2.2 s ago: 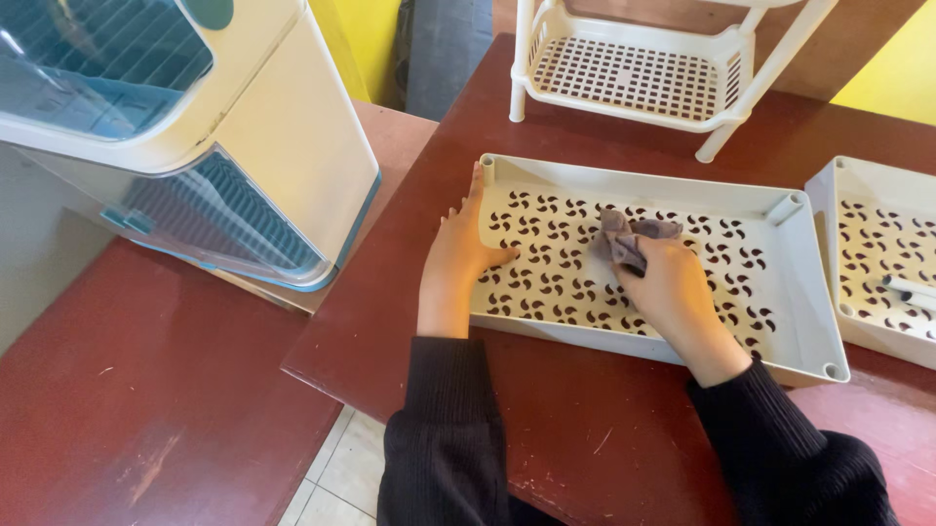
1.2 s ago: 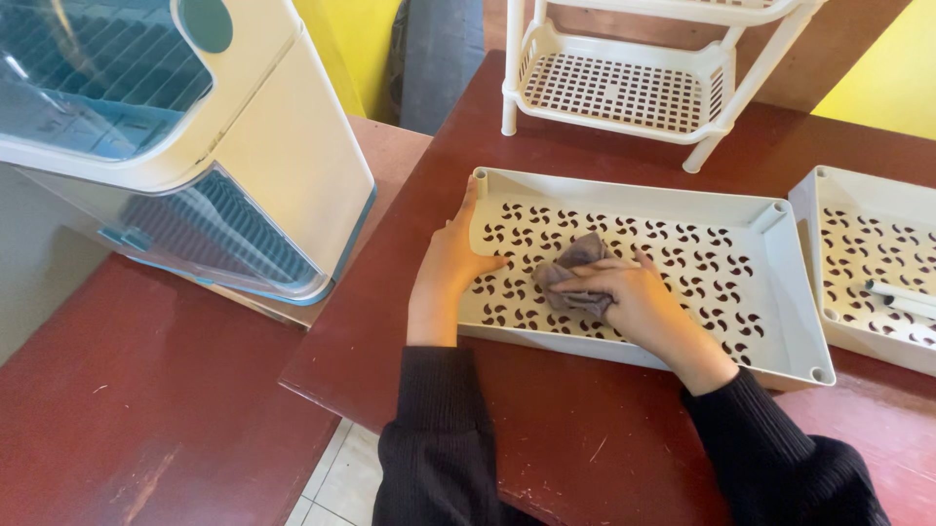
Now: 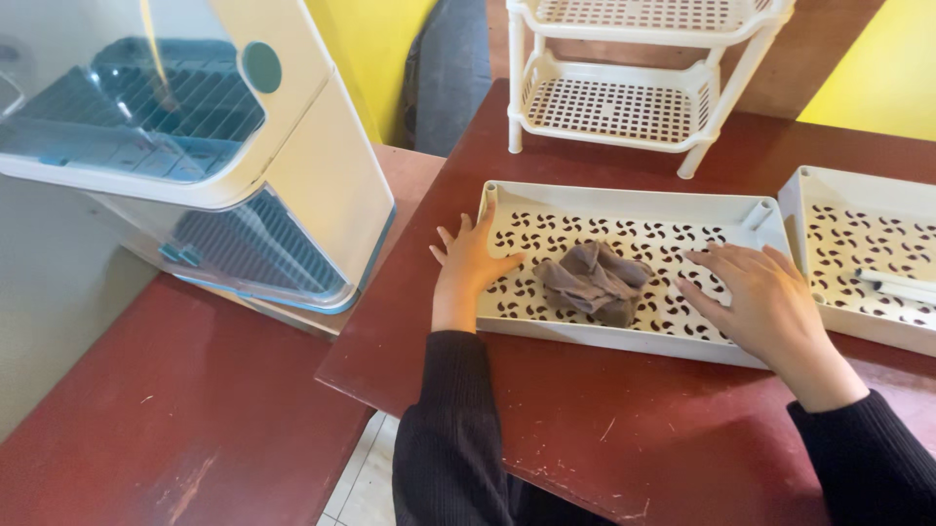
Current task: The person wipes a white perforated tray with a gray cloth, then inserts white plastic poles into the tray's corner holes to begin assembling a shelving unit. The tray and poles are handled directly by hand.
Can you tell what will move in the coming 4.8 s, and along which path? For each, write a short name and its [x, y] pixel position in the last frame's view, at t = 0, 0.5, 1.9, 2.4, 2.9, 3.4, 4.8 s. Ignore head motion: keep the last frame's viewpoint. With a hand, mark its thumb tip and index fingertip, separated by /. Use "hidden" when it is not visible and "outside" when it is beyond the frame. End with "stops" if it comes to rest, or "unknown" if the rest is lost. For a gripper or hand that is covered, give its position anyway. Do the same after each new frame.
white perforated tray: [629, 273] [628, 280] [616, 285] [614, 284] [618, 285] [612, 287] [622, 288]
gray cloth: [594, 282] [594, 282] [567, 245] [768, 257] [749, 239] [639, 226] [504, 191]
left hand: [525, 259]/[489, 191] [578, 299]/[569, 243] [576, 267]/[566, 236] [780, 267]/[785, 245] [761, 259]/[760, 244] [653, 246]/[655, 231] [509, 194]/[498, 196]
right hand: [686, 284]/[695, 254] [684, 325]/[696, 289] [728, 316]/[764, 269] [776, 319]/[811, 278] [785, 319]/[814, 269] [750, 308]/[807, 258] [747, 305]/[800, 262]

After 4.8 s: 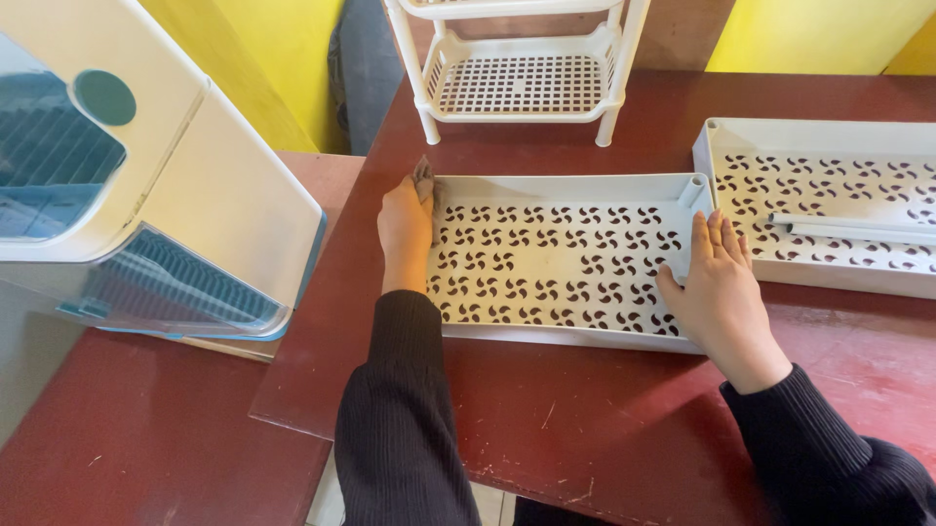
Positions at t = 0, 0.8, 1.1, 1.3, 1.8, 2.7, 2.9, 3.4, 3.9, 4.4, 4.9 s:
gray cloth: [423, 183] [567, 275] [571, 271] [574, 273] [565, 253] [566, 257] [570, 256] [569, 269] [569, 152] [567, 229] [569, 272]
left hand: [427, 185]/[419, 188] [567, 260]/[541, 217] [569, 265]/[554, 234] [575, 281]/[563, 249] [550, 240]/[529, 222] [533, 225]/[523, 217] [565, 282]/[548, 236] [574, 318]/[576, 287] [532, 138]/[527, 113] [541, 264]/[549, 239] [549, 338]/[554, 314]
right hand: [664, 265]/[709, 215] [655, 266]/[689, 212] [615, 292]/[609, 244] [594, 296]/[609, 242] [604, 259]/[598, 234] [581, 253]/[588, 238] [599, 256]/[597, 244] [620, 306]/[602, 274] [595, 114]/[595, 95] [615, 262]/[603, 230] [648, 333]/[627, 297]

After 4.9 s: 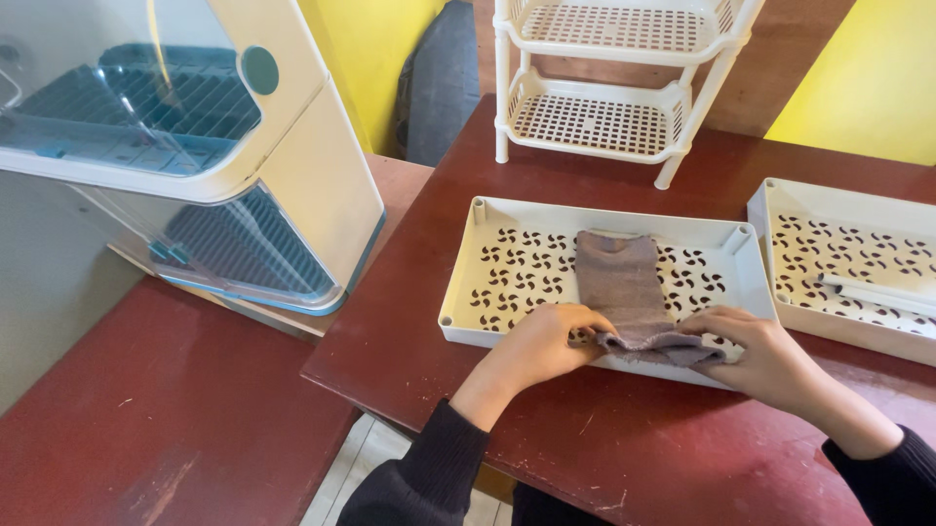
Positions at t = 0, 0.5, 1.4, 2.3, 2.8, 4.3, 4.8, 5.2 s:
gray cloth: [629, 297] [634, 283] [631, 279] [626, 272] [624, 292] [525, 222] [507, 282] [526, 313]
left hand: [606, 354]/[613, 332] [607, 265]/[589, 244] [618, 286]/[614, 260] [603, 267]/[590, 266] [567, 310]/[599, 299] [495, 204]/[496, 182] [493, 217]/[496, 183] [497, 221]/[498, 186]
right hand: [698, 367]/[681, 330] [654, 267]/[661, 260] [633, 293]/[634, 280] [632, 264]/[640, 249] [621, 302]/[629, 243] [508, 256]/[498, 213] [497, 305]/[492, 303] [530, 307]/[536, 319]

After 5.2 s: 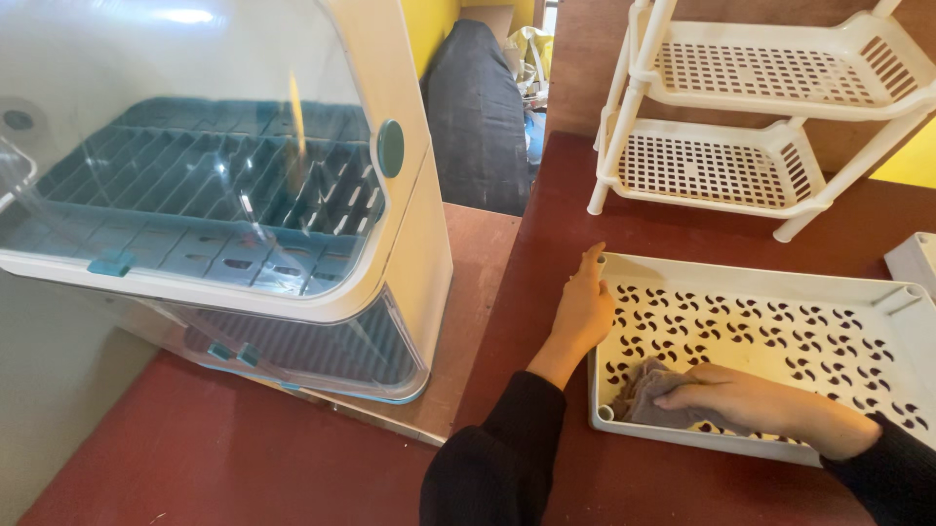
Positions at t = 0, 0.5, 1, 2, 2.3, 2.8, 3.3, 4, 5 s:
white perforated tray: [763, 354] [755, 361] [756, 366] [754, 370] [756, 365] [759, 362] [748, 362] [740, 368] [756, 364]
gray cloth: [655, 394] [714, 408] [860, 310] [846, 327] [698, 334] [823, 326] [683, 369] [706, 390] [759, 436]
left hand: [602, 283]/[600, 243] [594, 287]/[598, 242] [593, 288]/[595, 240] [591, 293]/[600, 245] [594, 293]/[601, 243] [590, 291]/[598, 242] [589, 290]/[583, 250] stops
right hand: [668, 392]/[662, 397] [717, 429]/[731, 443] [838, 327]/[851, 307] [845, 360]/[849, 355] [698, 373]/[676, 317] [806, 353]/[802, 300] [721, 412]/[673, 371] [742, 427]/[716, 412] [761, 450]/[740, 416]

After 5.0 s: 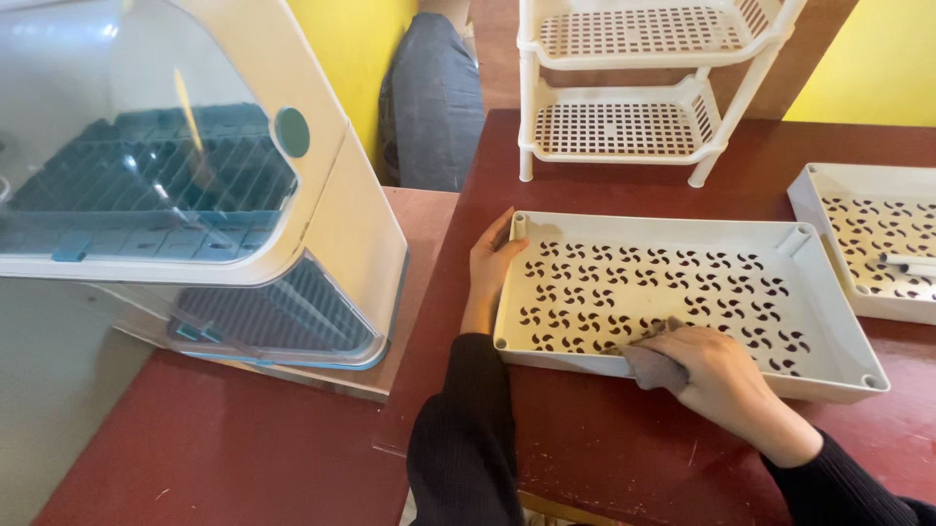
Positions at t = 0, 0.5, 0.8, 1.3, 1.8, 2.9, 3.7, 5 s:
white perforated tray: [676, 304] [661, 296] [652, 294] [640, 293] [648, 292] [661, 267] [632, 263] [687, 336]
gray cloth: [655, 358] [733, 284] [664, 275] [717, 294] [650, 306] [692, 294] [661, 300] [807, 379]
left hand: [521, 238]/[513, 210] [488, 310]/[511, 230] [508, 293]/[504, 255] [513, 287]/[508, 260] [521, 297]/[514, 263] [540, 317]/[526, 284] [579, 347]/[545, 310] [635, 394]/[588, 413]
right hand: [658, 371]/[638, 343] [718, 288]/[703, 254] [651, 289]/[640, 254] [671, 340]/[677, 303] [596, 330]/[615, 309] [659, 324]/[657, 293] [628, 337]/[645, 290] [807, 375]/[789, 384]

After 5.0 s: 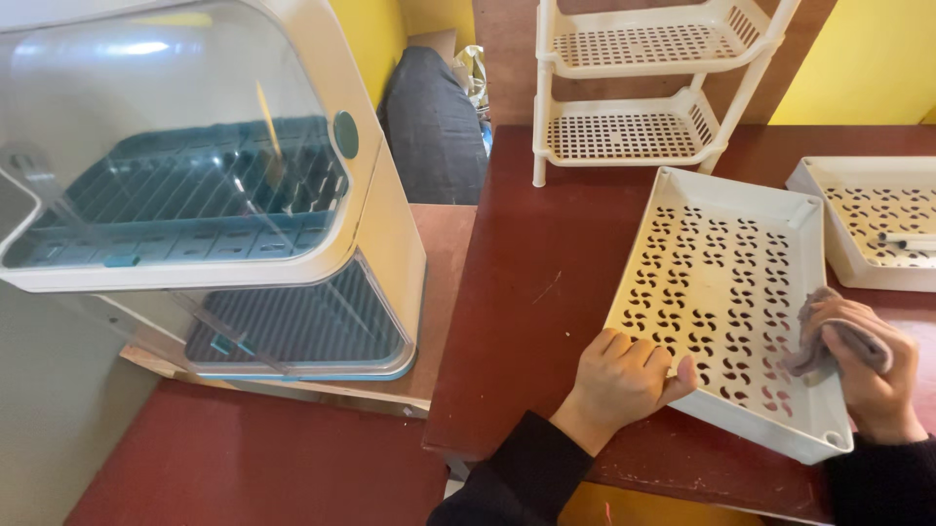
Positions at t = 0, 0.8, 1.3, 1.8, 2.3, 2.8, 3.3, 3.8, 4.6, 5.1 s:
white perforated tray: [724, 304] [753, 340] [751, 346] [739, 344] [734, 343] [720, 338] [735, 339] [746, 341] [735, 337] [739, 336]
gray cloth: [834, 336] [766, 466] [689, 431] [783, 460] [690, 437] [785, 450] [753, 449] [756, 439] stops
left hand: [691, 354]/[647, 378] [662, 411]/[655, 396] [651, 404]/[647, 402] [656, 409]/[650, 411] [662, 418]/[656, 409] [663, 419]/[658, 415] [665, 419]/[661, 411] [666, 415]/[663, 408] [663, 412]/[658, 410] [664, 411]/[662, 403]
right hand: [833, 332]/[817, 343] [757, 491]/[761, 422] [691, 450]/[692, 418] [806, 492]/[791, 445] [692, 458]/[696, 421] [804, 473]/[800, 428] [750, 469]/[764, 429] [752, 452]/[781, 437] [746, 451]/[772, 427] [739, 445]/[777, 436]

